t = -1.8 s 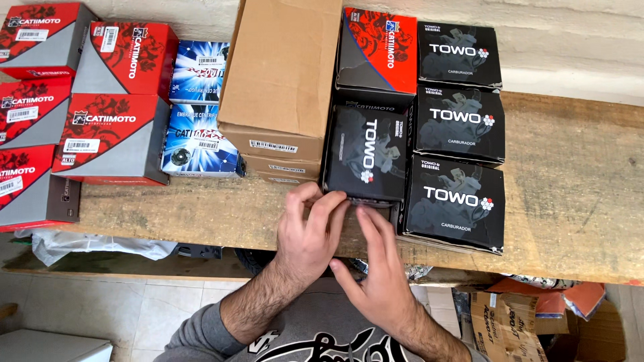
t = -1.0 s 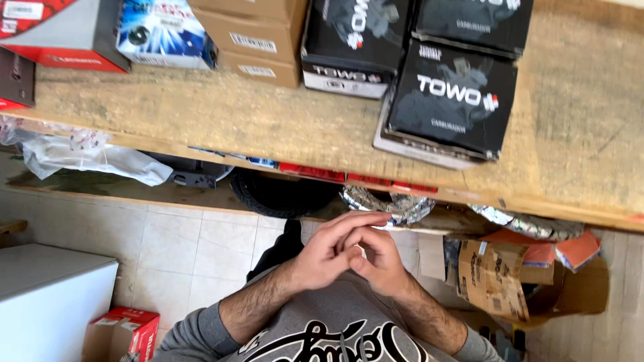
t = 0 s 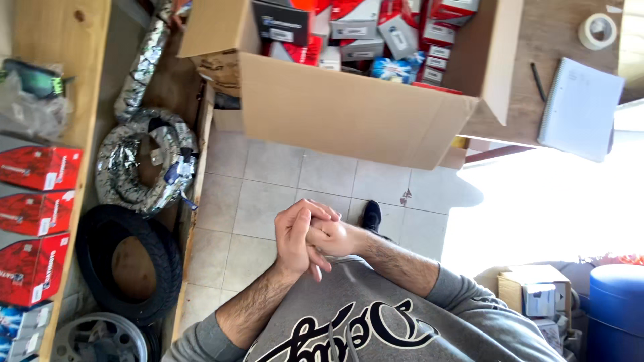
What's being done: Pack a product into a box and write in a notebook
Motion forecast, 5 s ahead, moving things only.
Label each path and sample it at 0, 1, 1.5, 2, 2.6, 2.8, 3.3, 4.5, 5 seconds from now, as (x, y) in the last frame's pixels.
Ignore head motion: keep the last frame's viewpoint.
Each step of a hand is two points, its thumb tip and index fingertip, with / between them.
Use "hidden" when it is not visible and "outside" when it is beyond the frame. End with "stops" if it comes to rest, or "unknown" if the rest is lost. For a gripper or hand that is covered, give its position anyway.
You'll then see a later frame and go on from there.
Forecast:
small red and grey Catimoto box: (399, 33) (399, 33) (399, 33) (397, 26) (402, 21) (407, 23) (413, 13) outside (573, 48)
left hand: (308, 209)/(329, 222) (396, 112)/(406, 84) (398, 91)/(391, 88) (394, 29)/(406, 17) (392, 24)/(407, 16) (393, 22)/(406, 15) (393, 26)/outside (440, 21)/outside (548, 58)/(557, 17)
right hand: (298, 233)/(320, 260) (444, 124)/(438, 121) (406, 84)/(402, 75) (398, 48)/(423, 32) (408, 38)/(420, 39) (414, 37)/(426, 41) (425, 28)/(447, 13) (476, 15)/outside (551, 71)/(591, 41)

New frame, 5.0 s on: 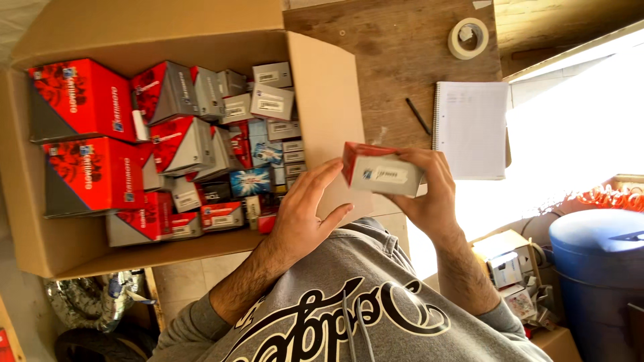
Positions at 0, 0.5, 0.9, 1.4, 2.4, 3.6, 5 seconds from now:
small red and grey Catimoto box: (382, 171) (384, 124) stops
small red and grey Catimoto box: (182, 145) (182, 145) (182, 145) (182, 145) (193, 154) (166, 212) (434, 159)
left hand: (351, 204)/(342, 168) (366, 211)/(355, 207) (313, 243)/(296, 236) (297, 246)/(278, 236) (188, 195)/(169, 161) (159, 240)/(136, 197) (418, 180)/(402, 136)
right hand: (373, 190)/(399, 158) (388, 140)/(398, 112) (390, 127)/(405, 98) (274, 209)/(270, 203) (205, 184)/(210, 134) (168, 244)/(173, 187) (436, 174)/(451, 142)

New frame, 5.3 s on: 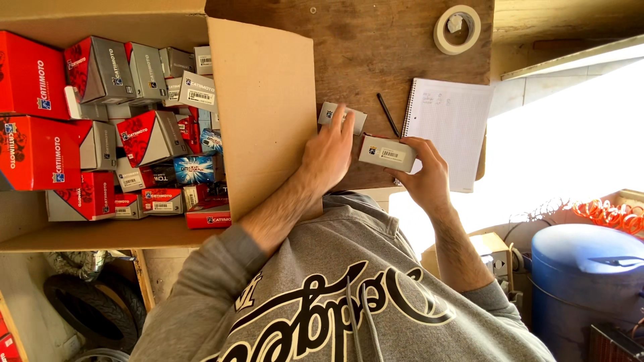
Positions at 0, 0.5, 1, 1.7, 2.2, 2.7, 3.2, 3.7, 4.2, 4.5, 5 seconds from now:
small red and grey Catimoto box: (342, 118) (338, 117) (329, 116) stops
small red and grey Catimoto box: (387, 154) (379, 127) (374, 121) stops
small red and grey Catimoto box: (151, 138) (151, 138) (151, 138) (151, 138) (151, 138) (151, 138) (152, 139) (138, 135) (118, 138) (98, 186) (116, 225)
left hand: (349, 154)/(351, 116) (331, 118)/(336, 106) (334, 134)/(338, 107) (270, 216)/(264, 225) (169, 220)/(169, 235) (125, 218)/(129, 233) (156, 177)/(151, 151) (123, 174)/(91, 125) (98, 167)/(66, 126) (83, 217)/(49, 173) (100, 256)/(84, 202)
right hand: (385, 169)/(402, 142) (379, 142)/(393, 116) (378, 138)/(386, 103) (279, 169)/(280, 165) (191, 189)/(182, 187) (183, 180)/(182, 171) (154, 155)/(183, 133) (152, 161)/(174, 122) (133, 158)/(137, 114) (105, 215)/(112, 157) (126, 257)/(129, 198)

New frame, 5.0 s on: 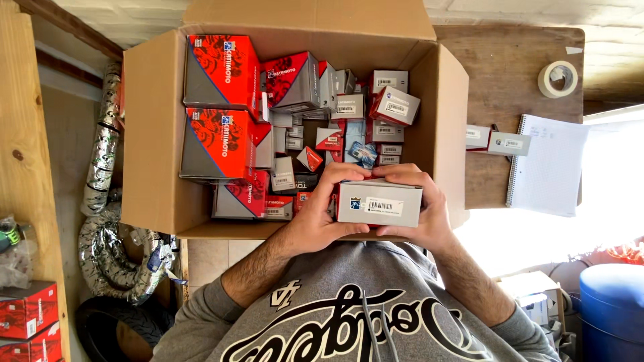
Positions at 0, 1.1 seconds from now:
small red and grey Catimoto box: (378, 203) (472, 174)
left hand: (370, 230)/(361, 178) (482, 195)/(451, 167)
right hand: (375, 236)/(388, 179) (468, 189)/(483, 163)

